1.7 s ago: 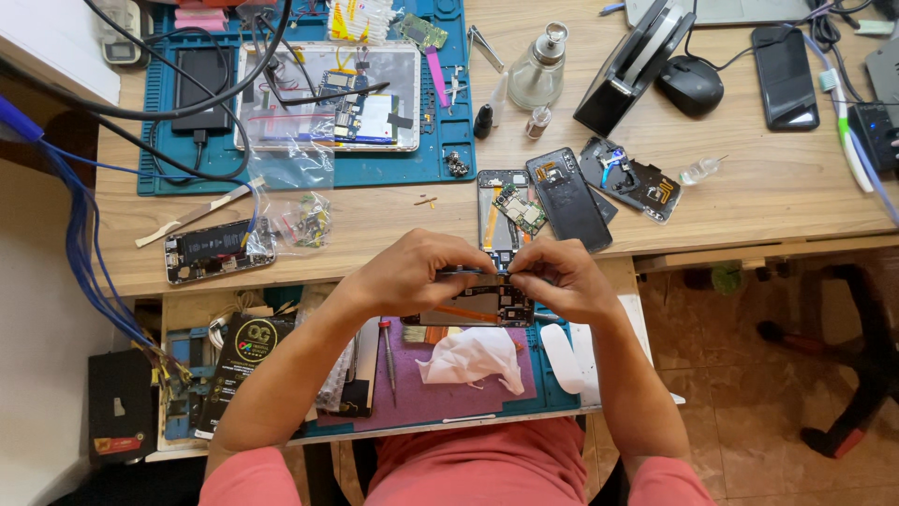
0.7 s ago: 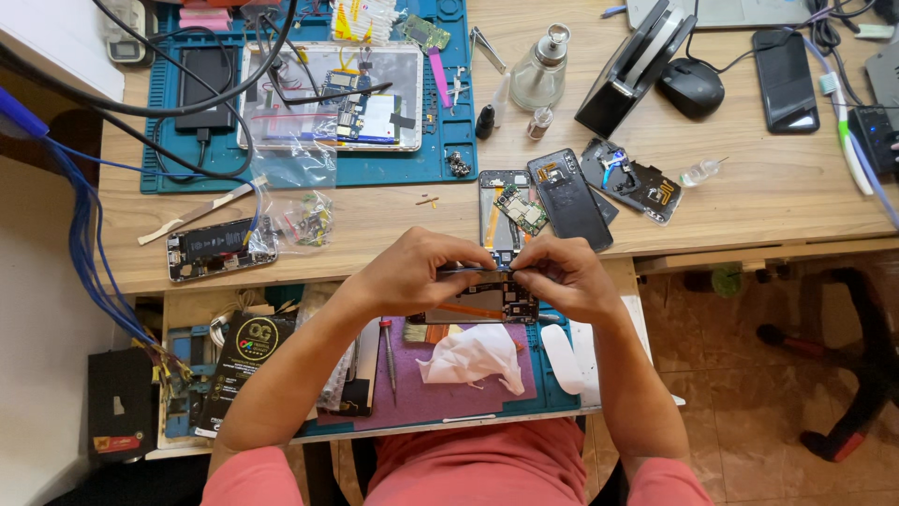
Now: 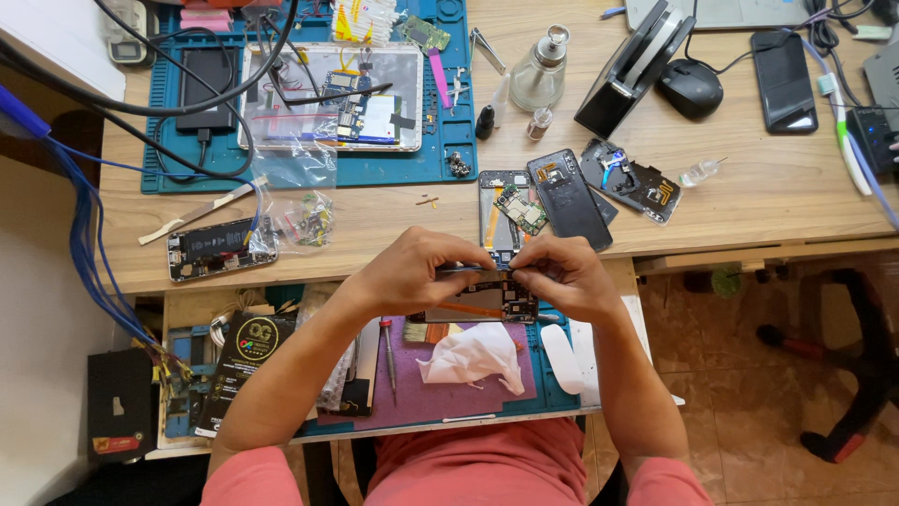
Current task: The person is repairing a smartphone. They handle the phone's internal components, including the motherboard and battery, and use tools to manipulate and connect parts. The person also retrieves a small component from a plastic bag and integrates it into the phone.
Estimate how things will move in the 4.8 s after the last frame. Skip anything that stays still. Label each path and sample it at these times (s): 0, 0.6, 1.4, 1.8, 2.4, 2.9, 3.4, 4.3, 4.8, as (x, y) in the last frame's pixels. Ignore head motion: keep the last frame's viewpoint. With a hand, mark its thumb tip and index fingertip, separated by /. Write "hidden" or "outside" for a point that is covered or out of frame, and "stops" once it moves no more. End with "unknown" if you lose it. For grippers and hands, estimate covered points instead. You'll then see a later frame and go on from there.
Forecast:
opened smartphone chassis with orange and black flex cables: (469, 298) (469, 297) (471, 300) (474, 300) (505, 263) (522, 286) (502, 296) (494, 305) (490, 298)
left hand: (475, 276)/(502, 262) (475, 276)/(503, 264) (477, 276)/(501, 260) (477, 275)/(496, 255) (484, 250)/(487, 219) (482, 271)/(491, 245) (471, 253)/(493, 249) (475, 259)/(529, 283) (467, 258)/(506, 269)
right hand: (516, 271)/(514, 267) (519, 273)/(515, 263) (513, 269)/(507, 264) (519, 259)/(511, 256) (541, 230)/(539, 196) (543, 239)/(532, 212) (524, 245)/(515, 219) (513, 263)/(504, 235) (504, 274)/(499, 263)

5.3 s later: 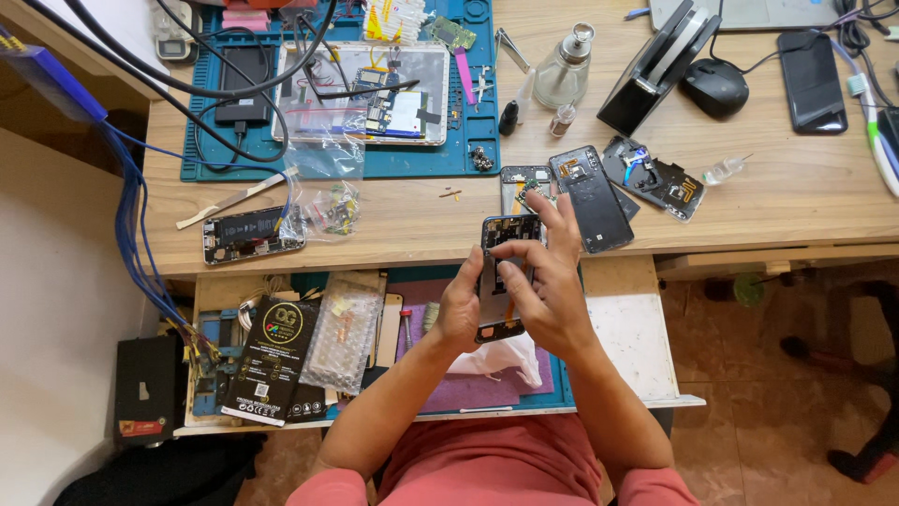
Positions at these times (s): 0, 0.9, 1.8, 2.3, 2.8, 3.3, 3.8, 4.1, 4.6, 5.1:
right hand: (504, 264)/(495, 252) (493, 262)/(493, 253) (487, 260)/(495, 257) (489, 260)/(497, 257) (495, 257)/(512, 229) (496, 250)/(502, 216) stops

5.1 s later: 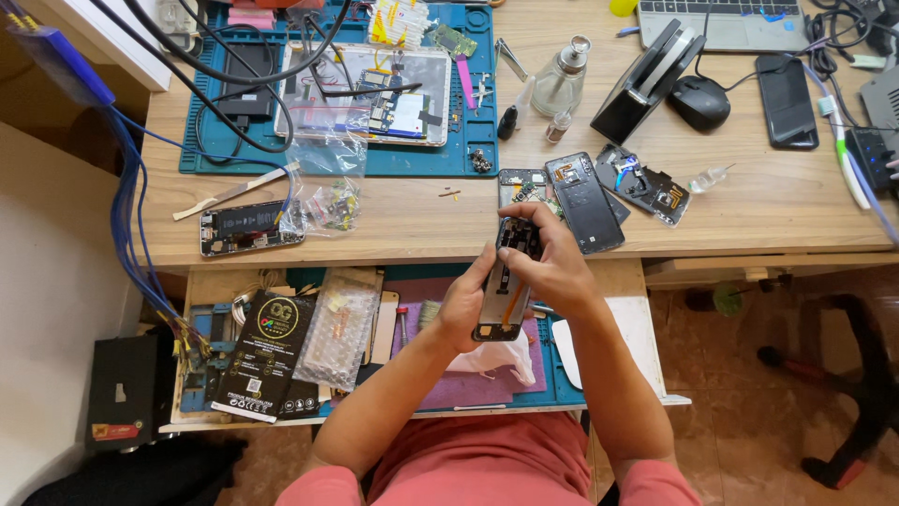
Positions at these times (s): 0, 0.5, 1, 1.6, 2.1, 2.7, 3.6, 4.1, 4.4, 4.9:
opened smartphone chassis with orange and black flex cables: (506, 282) (504, 281) (506, 280) (505, 282) (507, 282) (507, 279) (501, 282) (502, 283) (496, 299) (484, 284)
left hand: (493, 241)/(523, 260) (481, 239)/(521, 253) (481, 241)/(525, 253) (493, 243)/(523, 260) (485, 238)/(525, 262) (495, 243)/(525, 258) (494, 246)/(515, 262) (491, 251)/(511, 263) (494, 256)/(532, 279) (505, 242)/(523, 295)
right hand: (501, 253)/(500, 213) (497, 247)/(500, 203) (498, 248)/(500, 205) (497, 238)/(504, 212) (498, 235)/(503, 212) (508, 236)/(503, 209) (504, 245)/(499, 213) (500, 251)/(498, 216) (514, 246)/(498, 233) (519, 248)/(507, 250)

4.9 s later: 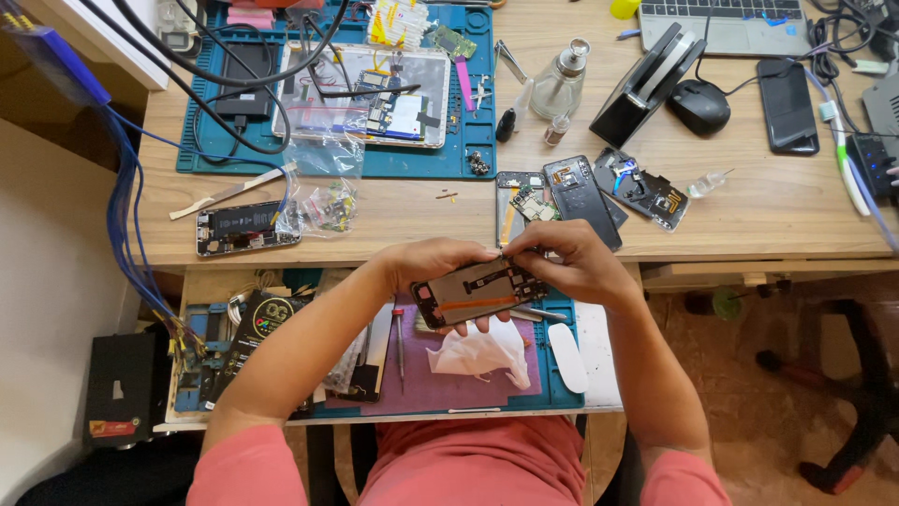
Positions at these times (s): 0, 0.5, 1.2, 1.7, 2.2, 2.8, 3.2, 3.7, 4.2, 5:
opened smartphone chassis with orange and black flex cables: (480, 290) (495, 279) (497, 280) (494, 282) (493, 283) (493, 285) stops
left hand: (502, 248)/(520, 301) (501, 239)/(506, 247) (499, 255)/(524, 240) (496, 255)/(520, 249) (495, 257)/(521, 250) (495, 259)/(521, 248) (497, 261)/(515, 255) (499, 266)/(517, 262) (497, 262)/(511, 261) (498, 267)/(509, 263)
right hand: (516, 254)/(503, 256) (533, 249)/(525, 246) (534, 251)/(527, 248) (534, 257)/(530, 251) (532, 256)/(529, 252) (536, 264)/(531, 256) (536, 260)/(524, 255) (539, 264)/(525, 263) (536, 261)/(523, 258) (535, 266)/(530, 262)

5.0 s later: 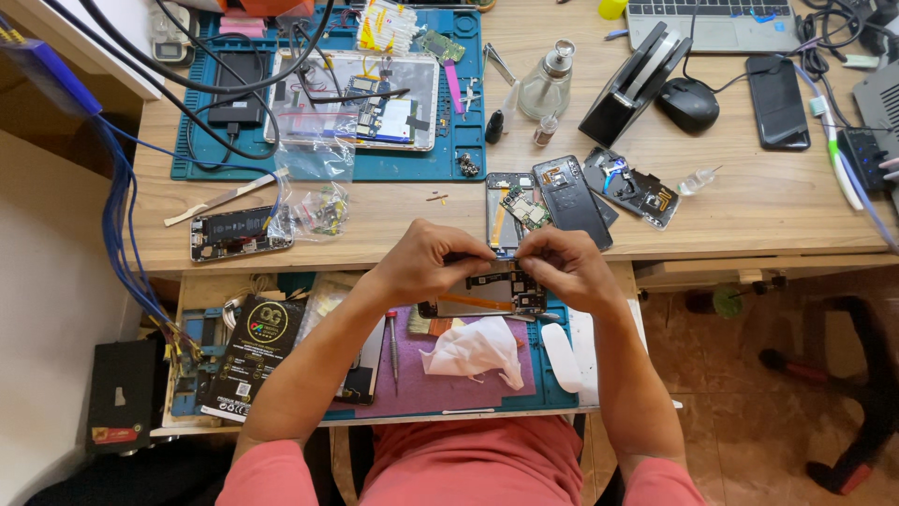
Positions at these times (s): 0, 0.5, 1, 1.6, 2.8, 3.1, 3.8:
opened smartphone chassis with orange and black flex cables: (482, 290) (481, 293) (484, 287) (485, 287) (503, 252) (507, 263) (502, 279)
left hand: (486, 266)/(497, 261) (487, 262)/(500, 264) (486, 262)/(498, 259) (484, 266)/(493, 260) (483, 243)/(484, 215) (476, 247)/(482, 225) (470, 237)/(481, 239)
right hand: (524, 264)/(518, 260) (521, 264)/(509, 263) (523, 257)/(513, 253) (523, 255)/(515, 250) (516, 244)/(542, 180) (522, 251)/(536, 193) (512, 267)/(516, 202)

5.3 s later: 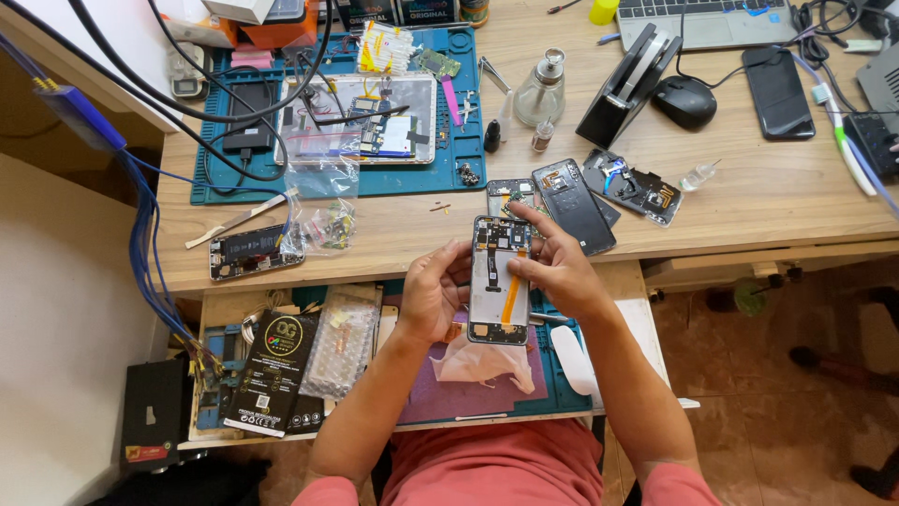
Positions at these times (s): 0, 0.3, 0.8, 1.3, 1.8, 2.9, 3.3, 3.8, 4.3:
opened smartphone chassis with orange and black flex cables: (500, 280) (500, 281) (501, 280) (496, 276) (491, 273) (405, 268) (412, 276) (412, 268) (416, 260)
left hand: (455, 243)/(483, 241) (454, 246)/(481, 243) (464, 260)/(481, 255) (482, 274)/(488, 269) (475, 271)/(479, 263) (389, 273)/(392, 267) (402, 282)/(403, 276) (399, 292)/(398, 281) (403, 285)/(396, 285)
right hand: (508, 265)/(510, 203) (508, 266)/(507, 208) (507, 265)/(509, 205) (506, 260)/(516, 200) (518, 256)/(525, 205) (598, 223)/(580, 233) (592, 224)/(576, 230) (585, 229)/(571, 236) (573, 231)/(561, 237)

